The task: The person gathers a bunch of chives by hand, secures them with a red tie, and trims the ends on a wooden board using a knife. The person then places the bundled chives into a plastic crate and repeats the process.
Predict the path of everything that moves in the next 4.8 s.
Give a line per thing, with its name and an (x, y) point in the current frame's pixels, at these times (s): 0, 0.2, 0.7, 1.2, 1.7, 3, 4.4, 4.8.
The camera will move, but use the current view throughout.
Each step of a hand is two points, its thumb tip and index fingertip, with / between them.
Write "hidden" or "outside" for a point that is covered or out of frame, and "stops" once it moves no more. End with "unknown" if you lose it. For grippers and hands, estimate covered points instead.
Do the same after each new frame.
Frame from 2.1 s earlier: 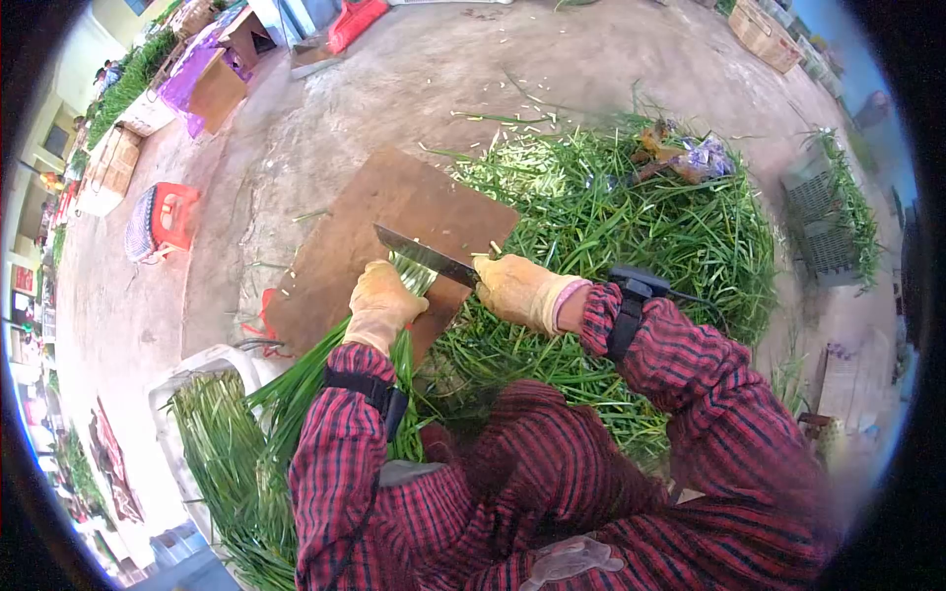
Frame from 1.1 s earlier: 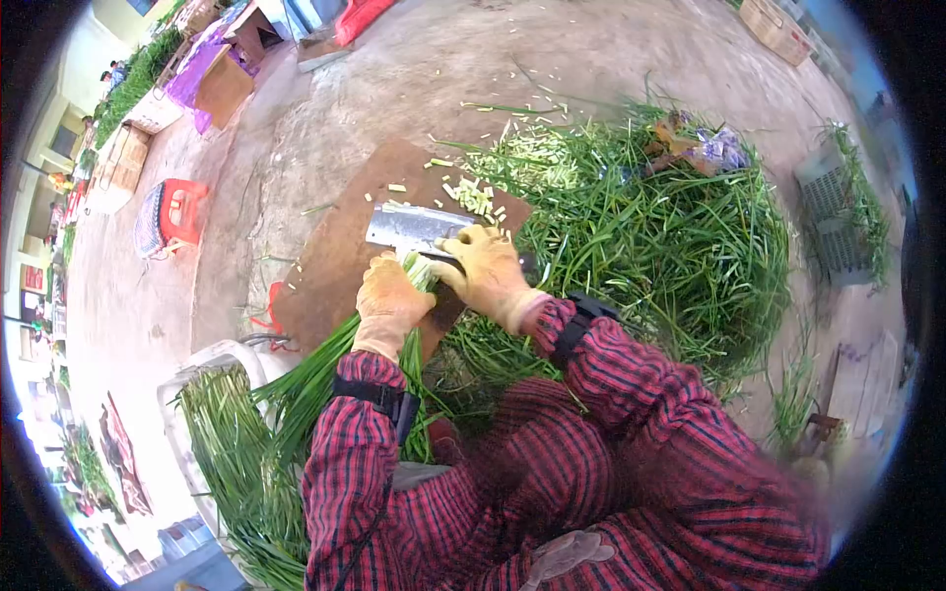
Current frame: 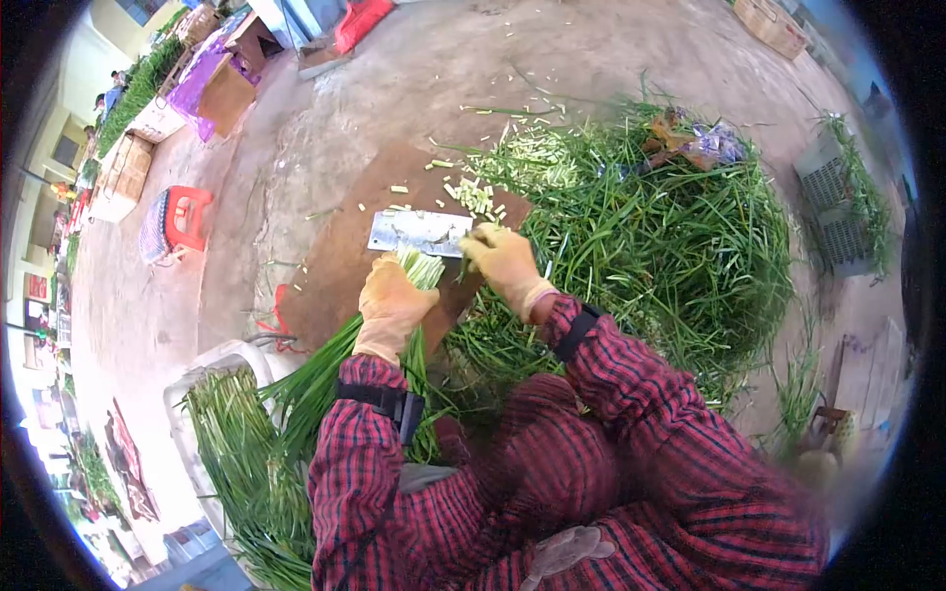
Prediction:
cleaver with yellow and black handle: (430, 233) (456, 259) stops
chive bundle tied with red band: (352, 352) (358, 374) outside outside (227, 539) (276, 534) (335, 584) (326, 509)
left hand: (432, 291)/(395, 261) (412, 298)/(373, 259) outside outside/(318, 580) outside/(248, 555) (318, 558)/(277, 527) (378, 573)/(312, 549) (374, 562)/(311, 537)
right hand: (464, 244)/(469, 245) (518, 256)/(519, 228) (422, 423)/(368, 504) outside (297, 563)/(281, 490) (379, 568)/(396, 439) outside (510, 554)/(473, 454)

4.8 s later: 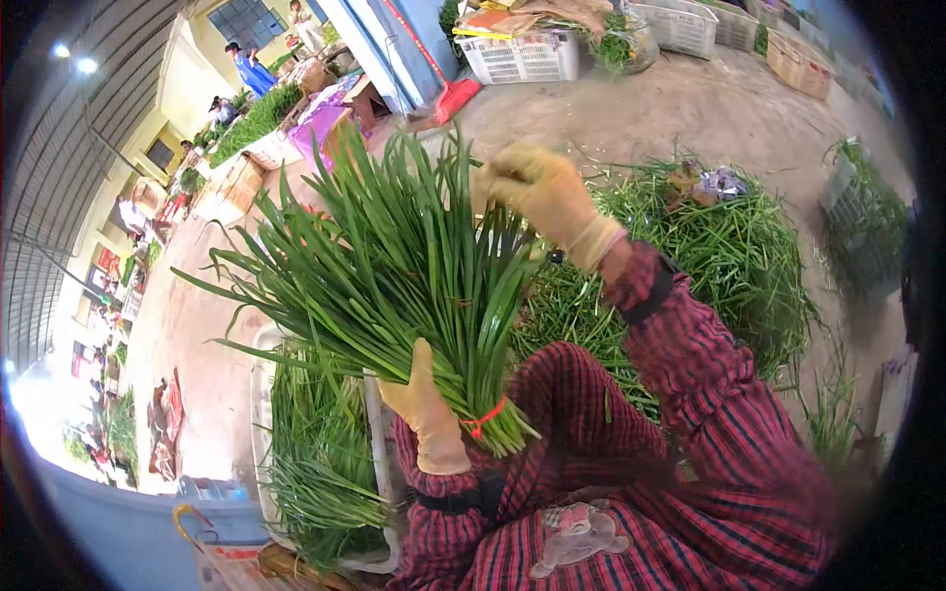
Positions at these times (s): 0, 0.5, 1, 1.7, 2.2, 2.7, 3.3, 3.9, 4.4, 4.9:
chive bundle tied with red band: (414, 295) (413, 297) (412, 300) (395, 281) (436, 293) (374, 299) (410, 296) (437, 311) (242, 485) outside
left hand: (423, 344)/(391, 330) (429, 343)/(398, 328) (430, 340)/(397, 323) (390, 302)/(370, 296) (428, 372)/(453, 353) (390, 346)/(376, 328) (408, 350)/(398, 329) (487, 422)/(474, 385) (214, 545)/(205, 505) outside
right hand: (482, 190)/(479, 173) (441, 254)/(443, 245) (473, 312)/(477, 283) (490, 363)/(492, 287) (504, 324)/(462, 352) (414, 334)/(434, 279) (456, 308)/(458, 287) (462, 305)/(455, 300) (310, 516)/(298, 454) (306, 514)/(291, 480)

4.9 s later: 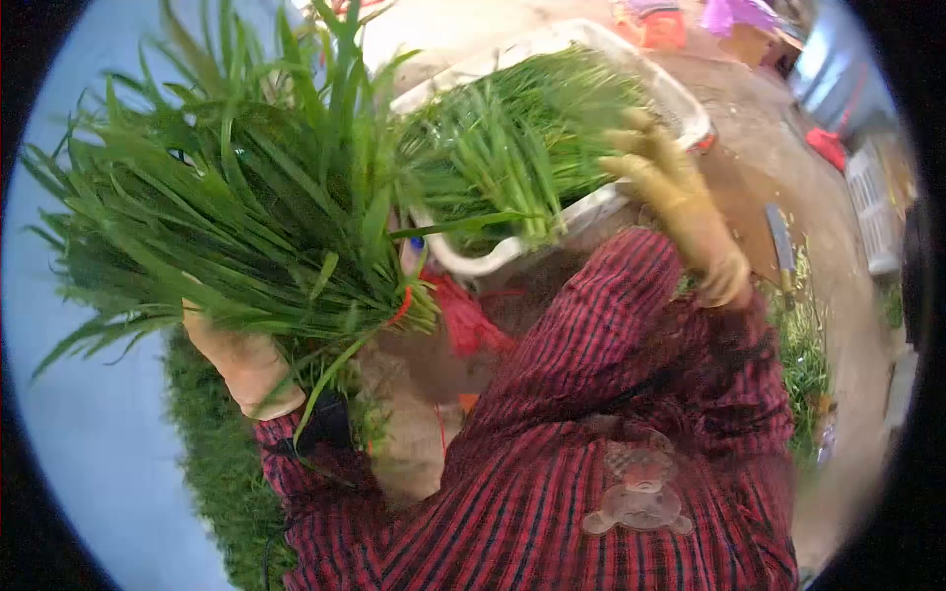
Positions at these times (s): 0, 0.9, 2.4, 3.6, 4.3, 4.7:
chive bundle tied with red band: (259, 214) (368, 358) (300, 332) (300, 345) (306, 345) (293, 348)
left hand: (198, 275)/(208, 236) (372, 393)/(363, 377) (280, 360)/(277, 351) (401, 359)/(390, 343) (310, 352)/(301, 349) (360, 351)/(360, 338)
right hand: (624, 156)/(623, 119) (610, 186)/(598, 177) (629, 196)/(618, 187) (623, 197)/(614, 186) unknown

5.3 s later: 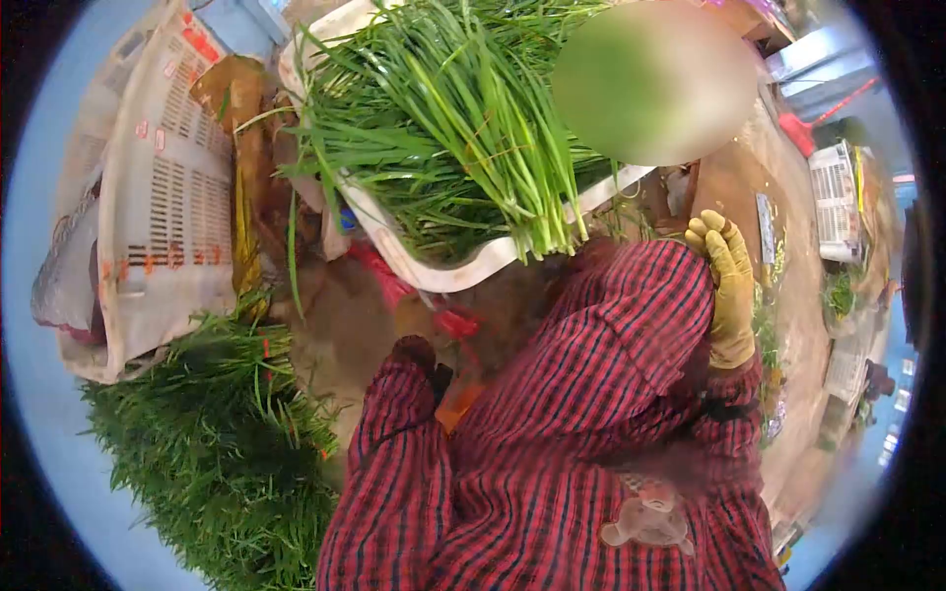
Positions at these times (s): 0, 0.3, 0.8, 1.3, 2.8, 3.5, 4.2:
red plastic tie strip: hidden hidden hidden hidden (344, 297) (541, 172) hidden
left hand: (435, 304)/(425, 301) (437, 305)/(433, 310) (515, 251)/(409, 191) (561, 226)/(451, 171) (393, 338)/(393, 334) (755, 280)/(738, 249) (781, 216)/(784, 198)
right hand: (714, 236)/(705, 215) (725, 243)/(718, 222) (730, 253)/(725, 236) (727, 248)/(722, 232) (731, 255)/(727, 235) (820, 290)/(821, 270) (795, 278)/(795, 261)

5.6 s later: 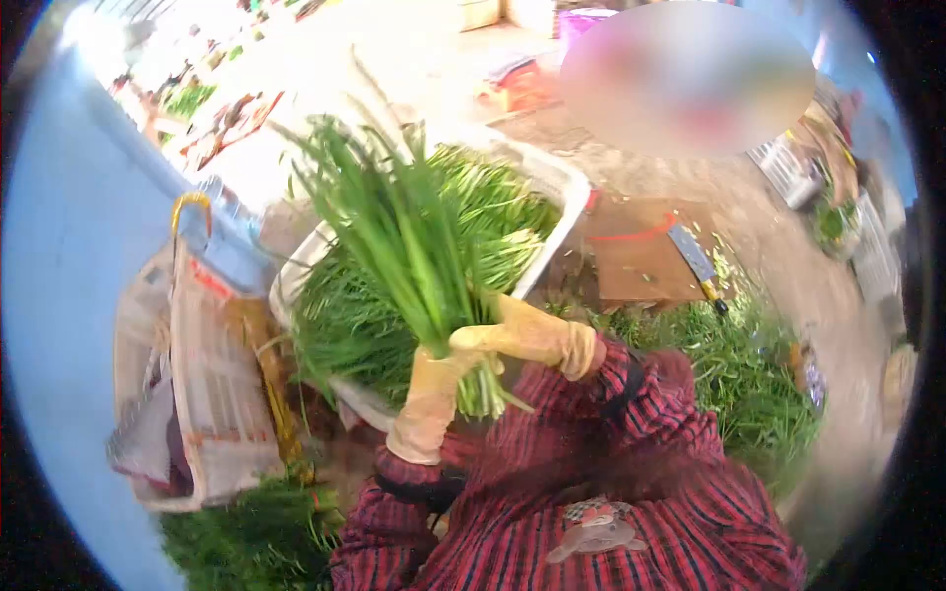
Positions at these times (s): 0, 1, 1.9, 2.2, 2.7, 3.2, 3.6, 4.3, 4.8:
loose bunch of chives: (411, 251) (715, 278) (739, 313) (681, 319) (736, 324) (720, 317) (693, 274) (696, 270) (685, 272)
left hand: (484, 342)/(482, 325) (739, 264)/(734, 246) (752, 283)/(753, 269) (688, 245)/(683, 252) (732, 256)/(741, 256) (740, 244)/(739, 234) (702, 191)/(704, 196) (696, 206)/(698, 206) (664, 222)/(674, 214)
right hand: (451, 337)/(440, 293) (734, 342)/(741, 306) (771, 366)/(769, 356) (797, 384)/(785, 382) (755, 387)/(757, 363) (730, 390)/(731, 369) (805, 417)/(797, 420) (760, 394)/(756, 386) (720, 431)/(722, 422)

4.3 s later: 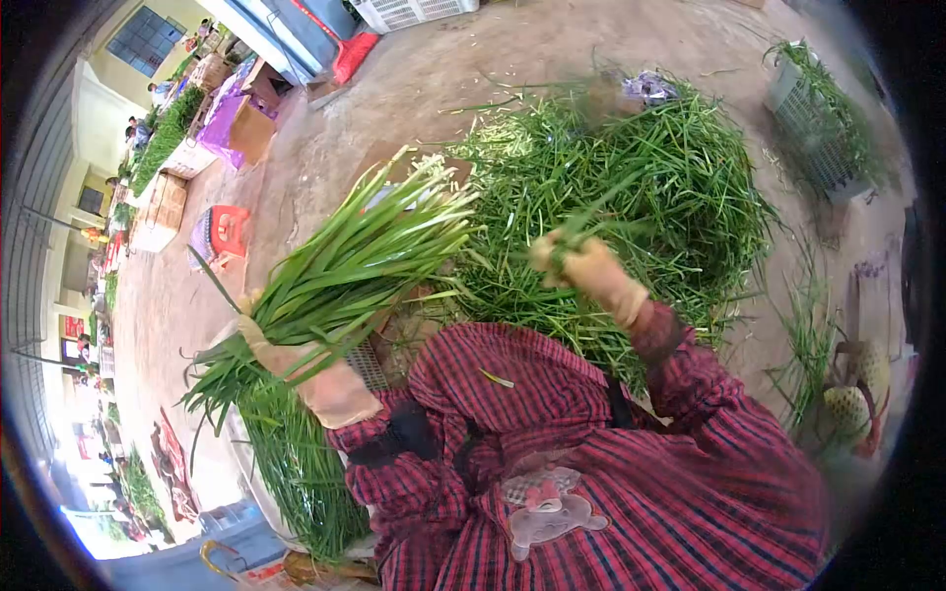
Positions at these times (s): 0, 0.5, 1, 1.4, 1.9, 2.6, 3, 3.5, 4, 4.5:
loose bunch of chives: (347, 278) (346, 288) (353, 298) (372, 288) (372, 299) (388, 302) (386, 318) stops
left hand: (242, 315)/(256, 290) (251, 351)/(259, 318) (269, 364)/(268, 334) (281, 347)/(288, 313) (288, 349)/(292, 319) (285, 352)/(287, 329) (282, 362)/(284, 337) (279, 362)/(283, 344) (277, 366)/(282, 347) (288, 358)/(291, 341)
right hand: (541, 254)/(533, 247) (586, 280)/(581, 268) (508, 275)/(507, 265) (480, 261)/(486, 229) (444, 294)/(450, 279) (512, 234)/(504, 209) (531, 200)/(519, 200) (463, 251)/(459, 241) (560, 187)/(549, 195) (467, 237)/(456, 247)

